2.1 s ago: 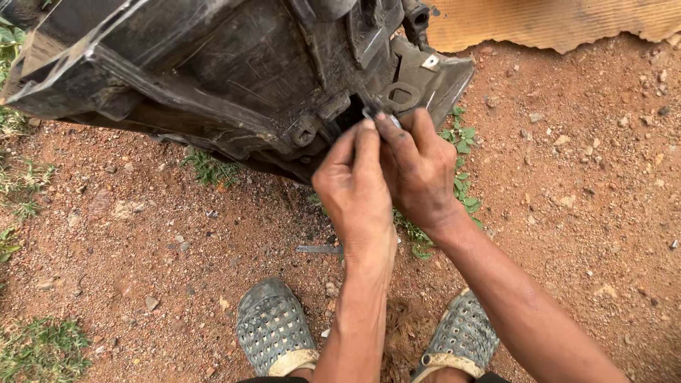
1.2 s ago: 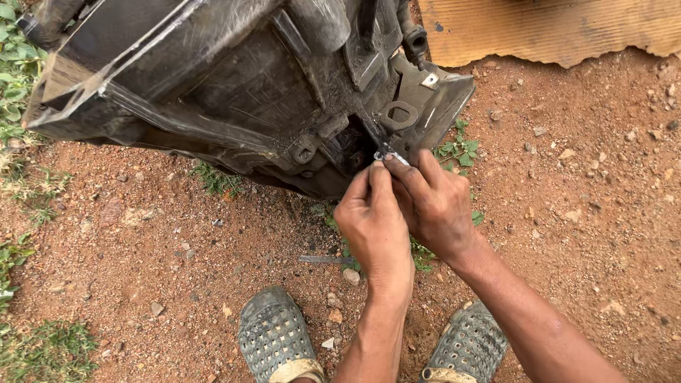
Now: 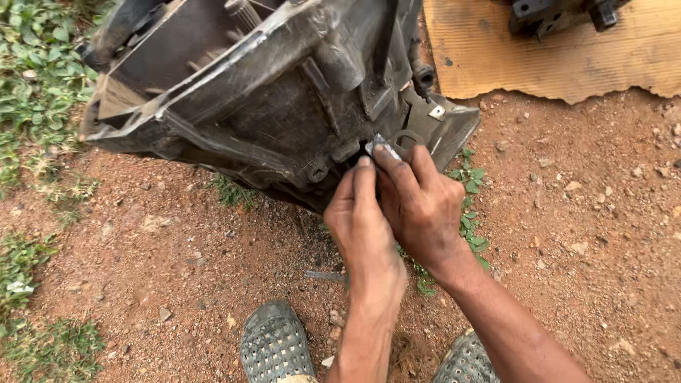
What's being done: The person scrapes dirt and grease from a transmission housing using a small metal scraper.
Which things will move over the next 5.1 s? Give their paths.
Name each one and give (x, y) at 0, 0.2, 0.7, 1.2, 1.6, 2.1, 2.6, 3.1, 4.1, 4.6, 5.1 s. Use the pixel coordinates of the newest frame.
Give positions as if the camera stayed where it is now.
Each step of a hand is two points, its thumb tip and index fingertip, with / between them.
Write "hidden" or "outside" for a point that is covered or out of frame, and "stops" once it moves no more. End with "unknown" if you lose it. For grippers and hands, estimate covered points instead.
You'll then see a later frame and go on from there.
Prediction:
small flat metal scraper: (384, 148) (370, 134) (366, 142) (367, 136) (382, 133) (393, 142) (392, 124) (381, 128) (369, 149) (361, 111) (341, 96)
left hand: (359, 159)/(380, 151) (369, 162)/(386, 150) (362, 161)/(375, 146) (356, 162)/(371, 143) (371, 166)/(388, 145) (358, 183)/(374, 169) (329, 185)/(344, 172) (337, 184)/(353, 174) (324, 183)/(343, 178) (328, 181)/(349, 174) (339, 183)/(358, 176)
right hand: (372, 163)/(379, 139) (374, 158)/(376, 131) (368, 172)/(366, 138) (368, 157)/(362, 124) (380, 140)/(384, 120) (383, 139)/(391, 125) (372, 114)/(383, 110) (355, 121)/(357, 118) (349, 146)/(355, 144) (360, 118)/(360, 114) (354, 121)/(353, 112)

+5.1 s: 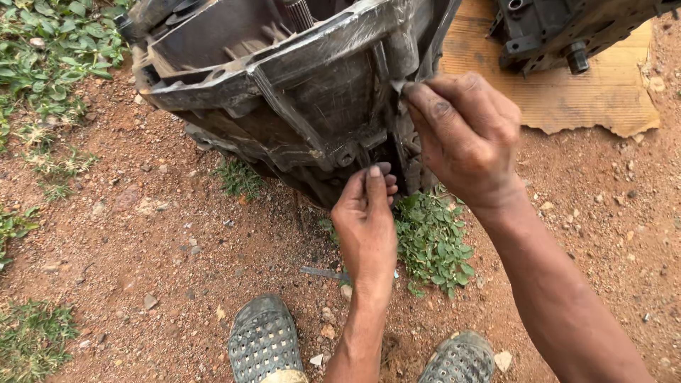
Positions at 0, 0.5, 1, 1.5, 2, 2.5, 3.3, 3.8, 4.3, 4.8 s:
small flat metal scraper: (404, 90) (427, 142) (406, 117) (418, 145) (391, 140) (402, 138) (377, 119) (354, 135) (370, 132) (345, 133)
left hand: (379, 173)/(393, 170) (396, 171)/(415, 167) (404, 162)/(421, 149) (385, 167)/(405, 148) (388, 175)/(407, 161) (369, 176)/(375, 167) (351, 167)/(364, 157) (350, 160)/(365, 152) stops
right hand: (410, 114)/(414, 105) (413, 149)/(413, 136) (409, 137)/(404, 126) (397, 149)/(391, 137) (380, 147)/(374, 139) (391, 151)/(385, 134) (367, 131)/(368, 112) (356, 147)/(355, 126) (366, 147)/(373, 127) (351, 147)/(361, 133)

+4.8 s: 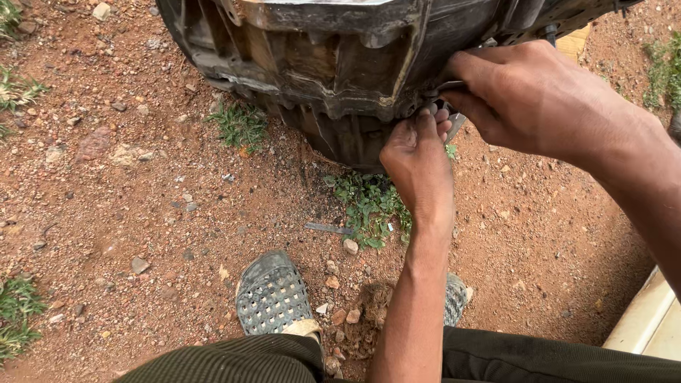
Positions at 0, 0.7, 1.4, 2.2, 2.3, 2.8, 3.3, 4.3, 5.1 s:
small flat metal scraper: (449, 87) (480, 78) (464, 111) (462, 101) (470, 94) (482, 113) (497, 100) (480, 123) (477, 115)
left hand: (426, 115)/(436, 108) (424, 118)/(439, 112) (416, 127)/(428, 120) (404, 129)/(418, 126) (400, 130)/(416, 128) (400, 129)/(415, 123) (402, 140)/(413, 132) (450, 126)/(458, 113) (452, 125)/(467, 121)
right hand: (458, 102)/(466, 89) (473, 92)/(468, 79) (451, 109)/(449, 95) (455, 103)/(461, 99) (454, 100)/(462, 96) (470, 101)/(484, 88) (480, 105)/(476, 95) (470, 125)/(472, 117) (470, 108)/(469, 112)

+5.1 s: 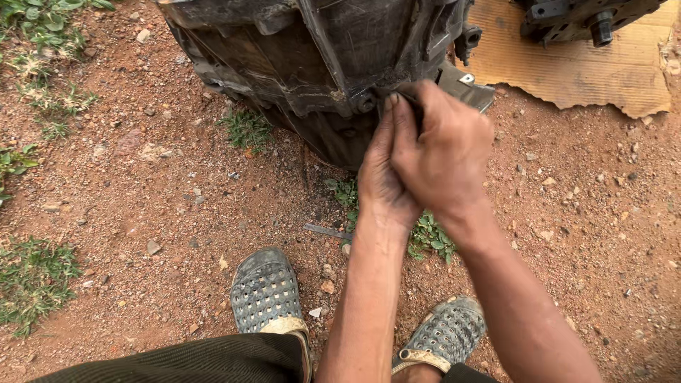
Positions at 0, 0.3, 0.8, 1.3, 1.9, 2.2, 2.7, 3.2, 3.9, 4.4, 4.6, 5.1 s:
small flat metal scraper: (408, 104) (422, 118) (403, 149) (387, 144) (359, 121) (361, 123) (419, 129) (422, 116) (439, 111) (437, 106) (435, 110) (443, 109)
left hand: (387, 117)/(410, 113) (393, 124)/(408, 113) (375, 135)/(393, 126) (354, 130)/(373, 123) (356, 121)/(363, 116) (356, 123)/(361, 118) (395, 115)/(411, 110) (391, 114)/(406, 101) (404, 109)/(414, 100) (406, 104)/(414, 95) (397, 109)/(407, 99) (403, 112)/(411, 101)
right hand: (394, 96)/(401, 101) (413, 117)/(414, 110) (385, 134)/(385, 123) (373, 130)/(374, 132) (369, 130)/(352, 137) (369, 134)/(354, 144) (409, 129)/(412, 124) (408, 109)/(412, 119) (424, 101)/(423, 101) (422, 104)/(417, 107) (416, 105)/(416, 102) (422, 103)/(421, 105)

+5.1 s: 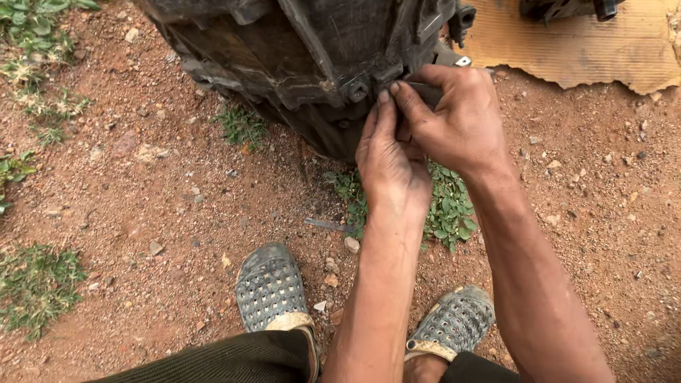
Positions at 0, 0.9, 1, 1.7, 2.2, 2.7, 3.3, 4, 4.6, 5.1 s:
small flat metal scraper: (421, 95) (395, 101) (394, 102) (386, 52) (379, 55) (364, 58) (363, 68) (345, 74) (362, 79) (373, 65)
left hand: (380, 100)/(389, 88) (361, 109)/(370, 98) (362, 104)/(372, 92) (380, 83)/(395, 66) (379, 96)/(390, 82) (380, 96)/(394, 87) (345, 107)/(365, 104) (330, 107)/(354, 112) (335, 88)/(347, 92) (344, 83)/(349, 88)
right hand: (398, 90)/(399, 92) (375, 96)/(375, 95) (375, 99)/(374, 92) (376, 59)/(388, 53) (382, 60)/(387, 49) (378, 64)/(394, 64) (352, 72)/(356, 60) (340, 67)/(346, 63) (357, 88)/(352, 83) (363, 73)/(363, 81)

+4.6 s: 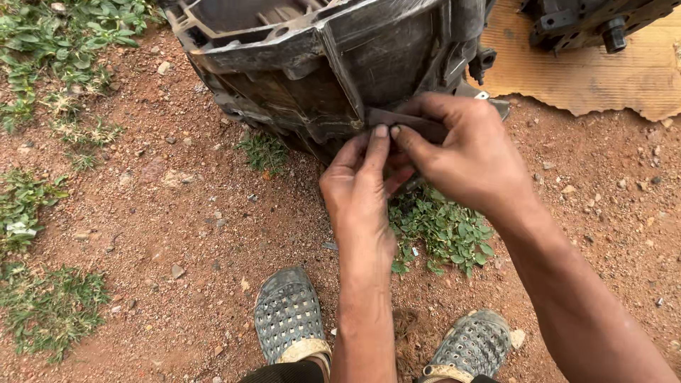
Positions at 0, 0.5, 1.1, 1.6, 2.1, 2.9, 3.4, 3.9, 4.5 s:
small flat metal scraper: (406, 123) (418, 111) (420, 100) (423, 101) (419, 98) (411, 109) (483, 87) (423, 130) (429, 97)
left hand: (380, 132)/(390, 134) (389, 127)/(394, 132) (387, 125)/(389, 129) (385, 116)/(387, 124) (382, 119)/(388, 132) (367, 120)/(379, 139) (418, 117)/(426, 122) (364, 128)/(336, 121) (388, 39)/(357, 20)
right hand: (401, 133)/(396, 126) (407, 117)/(406, 125) (409, 115)/(403, 115) (410, 115)/(403, 121) (405, 108)/(402, 98) (390, 121)/(389, 132) (468, 98)/(463, 87) (410, 135)/(405, 126) (408, 114)/(398, 108)

